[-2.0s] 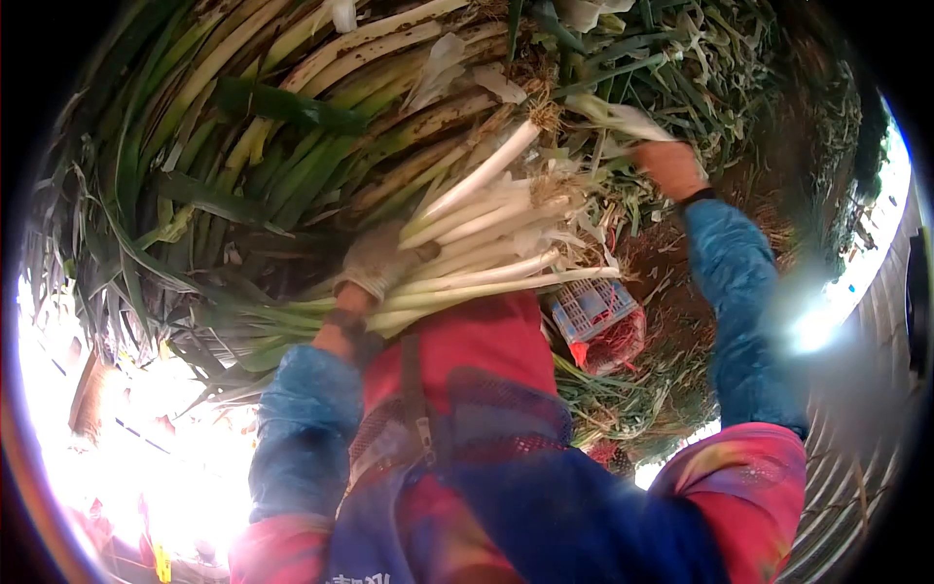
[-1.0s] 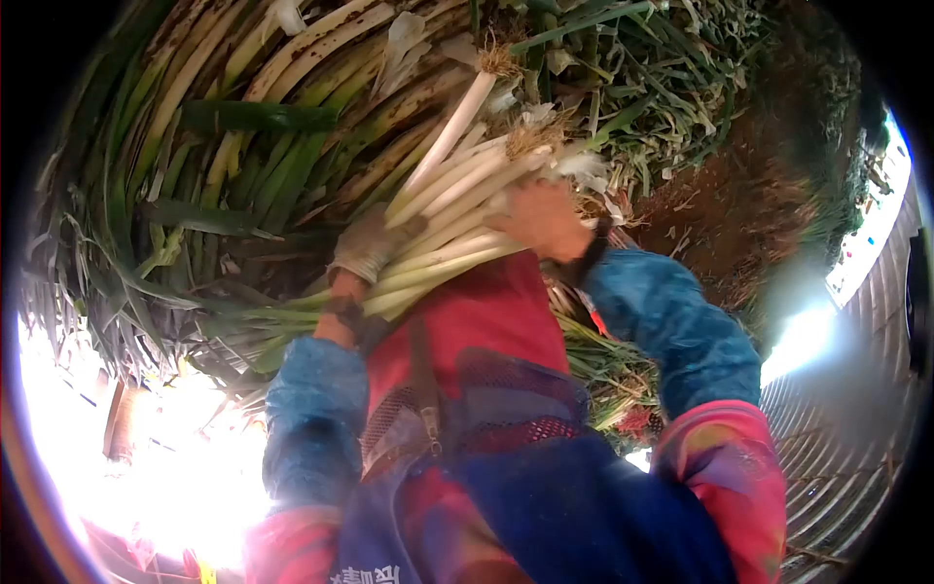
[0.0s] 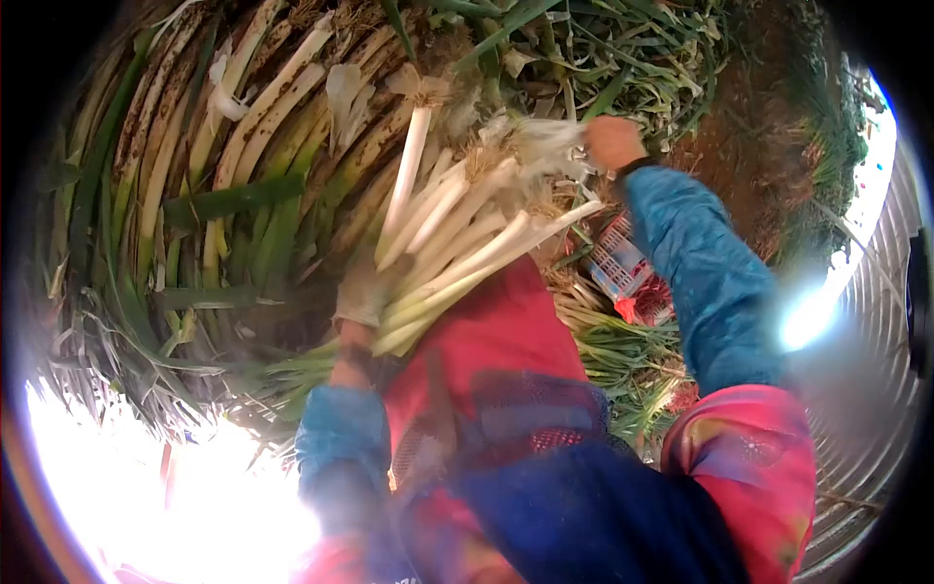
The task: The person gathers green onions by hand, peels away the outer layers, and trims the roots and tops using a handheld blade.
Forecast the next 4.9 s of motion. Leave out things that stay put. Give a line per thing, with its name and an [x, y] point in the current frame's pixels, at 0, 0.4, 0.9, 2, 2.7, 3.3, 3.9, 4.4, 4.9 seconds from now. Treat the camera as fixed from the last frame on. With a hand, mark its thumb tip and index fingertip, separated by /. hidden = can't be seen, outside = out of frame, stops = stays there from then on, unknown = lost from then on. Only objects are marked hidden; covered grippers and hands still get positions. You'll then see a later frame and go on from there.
bunch of peeled green onions: [416, 266] [417, 262] [423, 267] [418, 262] [419, 273] [423, 291] [416, 290] [419, 285] [427, 273]
left hand: [412, 257]/[387, 250] [411, 258]/[393, 251] [413, 258]/[390, 254] [418, 261]/[399, 253] [416, 270]/[394, 259] [428, 287]/[405, 278] [424, 284]/[397, 275] [424, 280]/[395, 245] [424, 280]/[395, 260]
right hand: [589, 146]/[594, 140] [533, 164]/[530, 155] [567, 174]/[567, 174] [533, 83]/[537, 84] [489, 98]/[490, 92] [466, 23]/[464, 12] [462, 145]/[419, 135] outside [445, 119]/[461, 68]

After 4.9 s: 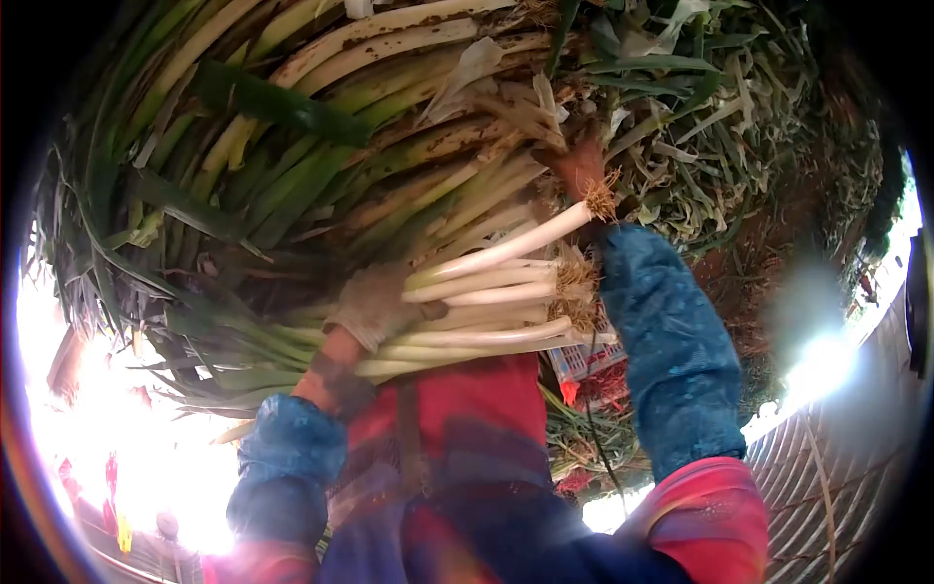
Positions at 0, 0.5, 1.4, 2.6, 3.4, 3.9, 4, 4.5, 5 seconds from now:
bunch of peeled green onions: [445, 304] [449, 309] [464, 290] [470, 292] [477, 284] [468, 275] [469, 274] [481, 274] [483, 275]
left hand: [443, 311]/[413, 271] [448, 317]/[426, 263] [454, 296]/[440, 265] [460, 296]/[434, 264] [471, 296]/[437, 270] [471, 252]/[442, 225] [477, 252]/[444, 218] [494, 272]/[470, 209] [510, 261]/[478, 214]
right hand: [536, 156]/[576, 117] [600, 151]/[601, 138] [712, 140]/[711, 116] [598, 167]/[596, 153] [607, 167]/[603, 139] [620, 187]/[616, 157] [620, 185]/[618, 157] [631, 192]/[623, 162] [623, 188]/[622, 158]

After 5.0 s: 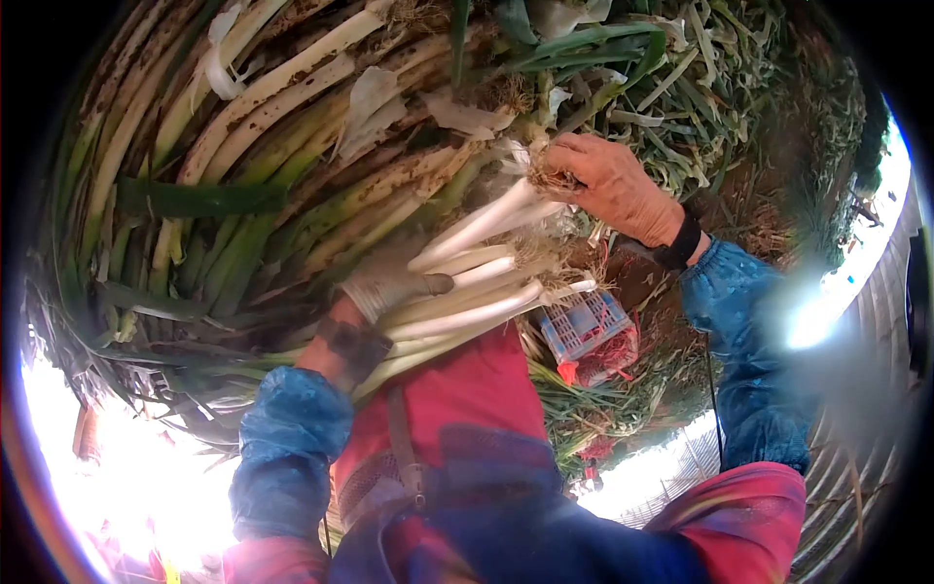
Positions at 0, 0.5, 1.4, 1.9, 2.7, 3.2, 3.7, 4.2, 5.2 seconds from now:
left hand: [451, 285]/[420, 235] [452, 279]/[443, 251] stops
right hand: [554, 191]/[547, 158] [592, 122]/[593, 118] [567, 178]/[563, 148] [556, 162]/[547, 138] [572, 175]/[558, 149] [566, 181]/[578, 176] [615, 131]/[607, 131] [565, 164]/[563, 143] [662, 103]/[667, 88]

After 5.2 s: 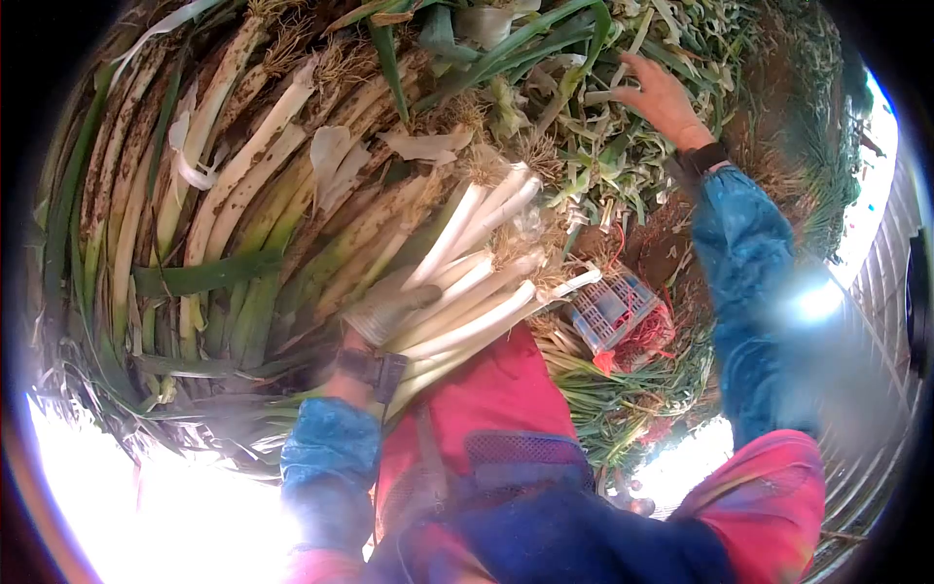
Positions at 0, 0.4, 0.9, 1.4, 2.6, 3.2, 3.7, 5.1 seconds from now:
bunch of peeled green onions: [430, 310] [433, 310] [434, 311] [431, 311] [428, 324] [424, 347] [418, 355] [426, 341]
left hand: [438, 291]/[439, 277] [443, 296]/[441, 279] [442, 296]/[441, 279] [438, 297]/[441, 281] [446, 311]/[437, 281] [449, 347]/[434, 291] [450, 352]/[441, 302] [429, 288]/[433, 302]
right hand: [613, 76]/[617, 58] [553, 138]/[549, 132] [540, 174]/[531, 164] [568, 146]/[566, 122] [674, 130]/[674, 107] [460, 254]/[418, 234] [434, 275]/[410, 263] [524, 207]/[505, 196]

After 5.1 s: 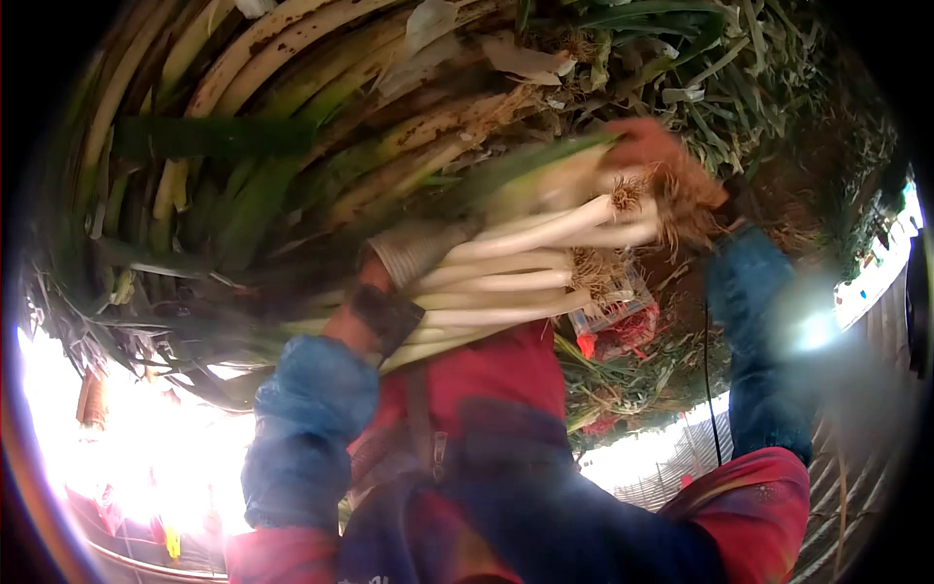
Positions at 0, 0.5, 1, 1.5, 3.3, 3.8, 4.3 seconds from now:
left hand: [481, 219]/[469, 238] [480, 234]/[471, 245] [474, 246]/[473, 254] [476, 253]/[472, 256] unknown
right hand: [617, 166]/[596, 148] [718, 151]/[712, 131] [613, 135]/[618, 134] [544, 212]/[537, 191] [619, 215]/[620, 205] [638, 173]/[641, 168] [565, 207]/[569, 204]

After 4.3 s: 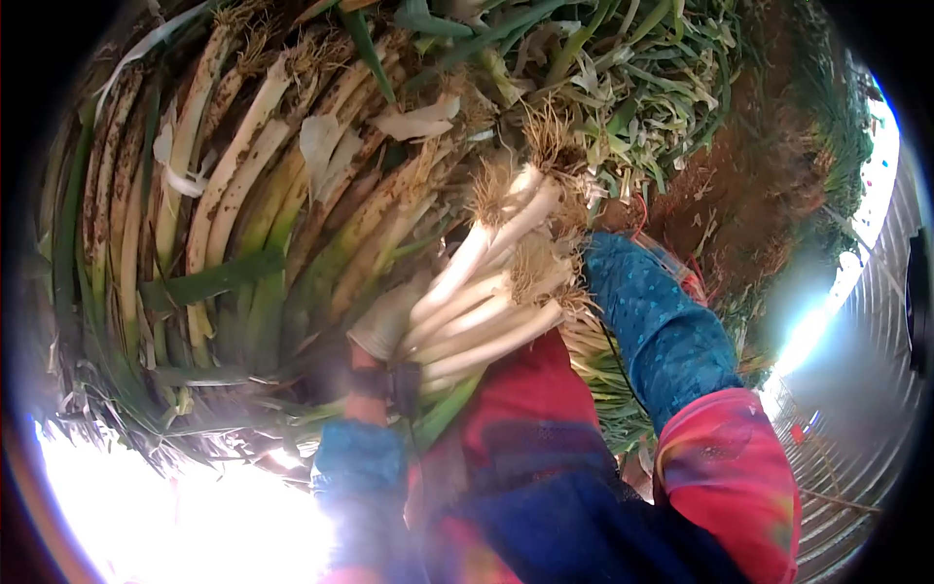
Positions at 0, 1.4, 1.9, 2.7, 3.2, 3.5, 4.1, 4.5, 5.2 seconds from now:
bunch of peeled green onions: hidden [444, 335] [434, 334] [408, 406] [371, 434] [347, 441] [389, 427] [403, 444] [451, 472]
right hand: [550, 219]/[554, 214] [640, 167]/[633, 138] [566, 168]/[565, 153] [390, 338]/[423, 341] [394, 387]/[413, 375] [382, 420]/[392, 393] [384, 431]/[410, 389] [420, 446]/[435, 411] [481, 521]/[466, 481]

